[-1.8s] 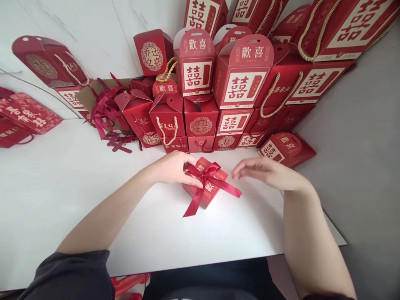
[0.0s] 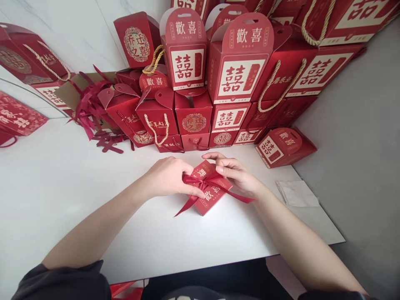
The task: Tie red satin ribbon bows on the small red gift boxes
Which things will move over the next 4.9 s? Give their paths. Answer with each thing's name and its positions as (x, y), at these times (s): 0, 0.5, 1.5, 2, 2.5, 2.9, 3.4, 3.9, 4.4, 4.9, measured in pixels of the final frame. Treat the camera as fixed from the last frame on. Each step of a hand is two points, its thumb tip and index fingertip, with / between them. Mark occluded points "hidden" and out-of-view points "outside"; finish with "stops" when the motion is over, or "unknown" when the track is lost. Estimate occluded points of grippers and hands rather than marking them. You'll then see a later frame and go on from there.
small red gift box: (208, 188) (206, 188) (188, 193) (87, 174) outside stops
red satin ribbon bow: (205, 182) (204, 182) (189, 178) hidden hidden hidden hidden hidden hidden hidden
small red gift box: (284, 147) (284, 147) (284, 147) (284, 147) (284, 147) (277, 147) (199, 168) (198, 172) (194, 167) (194, 167)
left hand: (205, 196)/(177, 177) (204, 197)/(175, 178) (184, 209)/(193, 165) unknown
right hand: (216, 168)/(227, 178) (216, 170)/(227, 181) (231, 213)/(228, 204) (227, 206)/(224, 202) (237, 160)/(233, 160) (282, 141)/(290, 133) (218, 173)/(212, 170) (202, 182)/(203, 166) (205, 192)/(209, 183) (212, 178)/(206, 173)

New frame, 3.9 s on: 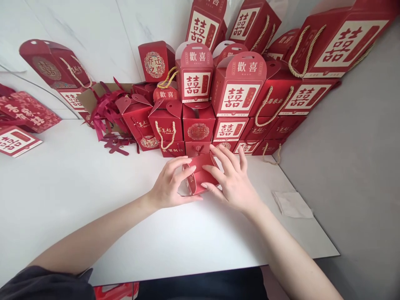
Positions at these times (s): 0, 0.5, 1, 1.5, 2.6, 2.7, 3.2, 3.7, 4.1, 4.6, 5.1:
small red gift box: (200, 175) (196, 170) (197, 169) (200, 171) (193, 176) (193, 176) (193, 175) (192, 176) (195, 176) stops
red satin ribbon: hidden hidden hidden hidden hidden hidden hidden (97, 121) (90, 122) (187, 140) (199, 154)
left hand: (200, 197)/(195, 167) (192, 191)/(197, 198) (196, 189)/(181, 159) (196, 196)/(194, 180) (112, 121)/(109, 119) (117, 124)/(115, 120) unknown
right hand: (204, 184)/(205, 169) (205, 193)/(209, 186) (212, 180)/(208, 175) (209, 174)/(209, 159) (208, 176)/(205, 167) (209, 175)/(205, 167) (210, 175)/(205, 167) (210, 175)/(205, 168) (211, 165)/(205, 160) (192, 128)/(192, 136) (217, 112)/(216, 123)

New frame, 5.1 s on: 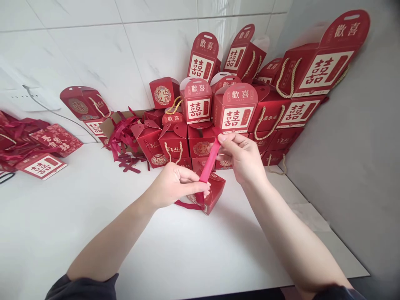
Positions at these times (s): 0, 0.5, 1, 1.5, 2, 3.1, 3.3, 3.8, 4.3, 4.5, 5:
small red gift box: (211, 193) (211, 193) (211, 193) (211, 193) (211, 193) (208, 190) (204, 191) stops
red satin ribbon: (207, 171) (247, 191) (259, 199) (225, 192) (224, 197) (266, 210) (255, 208) (254, 206) (254, 205) (252, 204) (238, 201)
left hand: (210, 187)/(208, 193) (219, 243)/(211, 241) (182, 286)/(177, 266) (221, 192)/(221, 185) (232, 204)/(232, 204) (209, 199)/(208, 162) (194, 197)/(207, 164) (201, 188)/(210, 170) (207, 183)/(208, 186) (203, 176)/(202, 181) (198, 187)/(194, 169)
right hand: (220, 134)/(220, 142) (301, 109)/(302, 108) (345, 102)/(346, 104) (219, 138)/(201, 158) (241, 118)/(217, 132) (234, 158)/(234, 156) (223, 178)/(224, 178) (230, 179)/(233, 178) (221, 181)/(223, 181) (217, 175)/(218, 178) (204, 169)/(207, 168)

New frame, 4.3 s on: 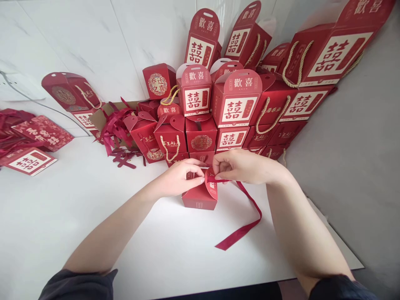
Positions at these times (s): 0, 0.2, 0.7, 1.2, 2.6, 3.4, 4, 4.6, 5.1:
red satin ribbon: (254, 203) (252, 201) (238, 199) (237, 197) (161, 166) (161, 165) (172, 169) (194, 175) (195, 179)
left hand: (205, 180)/(206, 182) (201, 173)/(200, 178) (195, 184)/(192, 165) (184, 182)/(190, 168) (94, 148)/(94, 133) unknown
right hand: (220, 178)/(222, 178) (215, 171)/(217, 174) (202, 166)/(205, 164) (197, 174)/(199, 172) (219, 193)/(225, 187) (230, 179)/(226, 167) (237, 170)/(234, 174) (232, 199)/(224, 190) (222, 181)/(223, 193)

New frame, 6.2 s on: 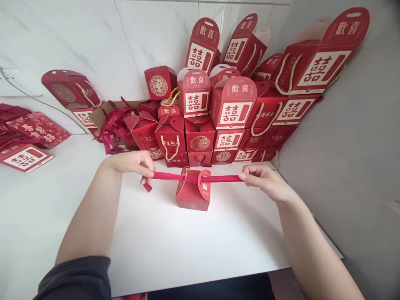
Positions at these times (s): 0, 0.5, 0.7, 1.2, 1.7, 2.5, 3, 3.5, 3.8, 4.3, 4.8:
small red gift box: (193, 191) (193, 191) (193, 191) (193, 191) (193, 191) (202, 194) (205, 194) stops
red satin ribbon: (193, 178) (208, 177) (209, 175) (191, 162) (190, 169) (215, 145) (217, 146) (220, 140) (202, 146) (205, 164) (209, 169)
left hand: (154, 179)/(151, 184) (125, 155)/(138, 155) (145, 129)/(150, 120) (203, 144)/(196, 150) (205, 149)/(192, 152) (201, 192)/(212, 172) (209, 195)/(212, 185) (209, 187)/(210, 181) (211, 185)/(211, 182) stops
right hand: (238, 174)/(249, 183) (268, 130)/(275, 131) (268, 113)/(271, 118) (205, 140)/(201, 147) (203, 145)/(203, 158) (236, 100)/(231, 126) (235, 96)/(235, 121) (237, 91)/(242, 118) (208, 114)/(205, 118) (212, 178)/(208, 176) (225, 159)/(219, 167)

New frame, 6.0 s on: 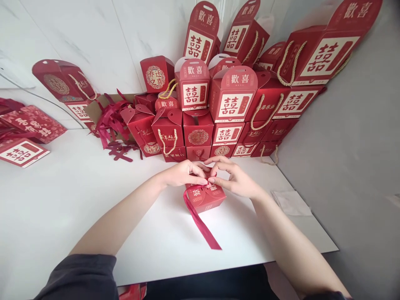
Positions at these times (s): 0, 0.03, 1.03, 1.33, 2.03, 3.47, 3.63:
red satin ribbon: (191, 202) (191, 202) (202, 192) (203, 193) (205, 190) (202, 184) (203, 184)
left hand: (207, 184)/(209, 186) (207, 184)/(209, 186) (200, 181)/(202, 183) (201, 182)/(207, 182) (200, 182)/(208, 183) (193, 183)/(193, 180) (194, 184)/(185, 183)
right hand: (210, 179)/(214, 180) (211, 180)/(215, 181) (208, 182)/(202, 181) (210, 182)/(204, 183) (215, 177)/(211, 174) (225, 185)/(225, 186) (220, 186)/(223, 183)

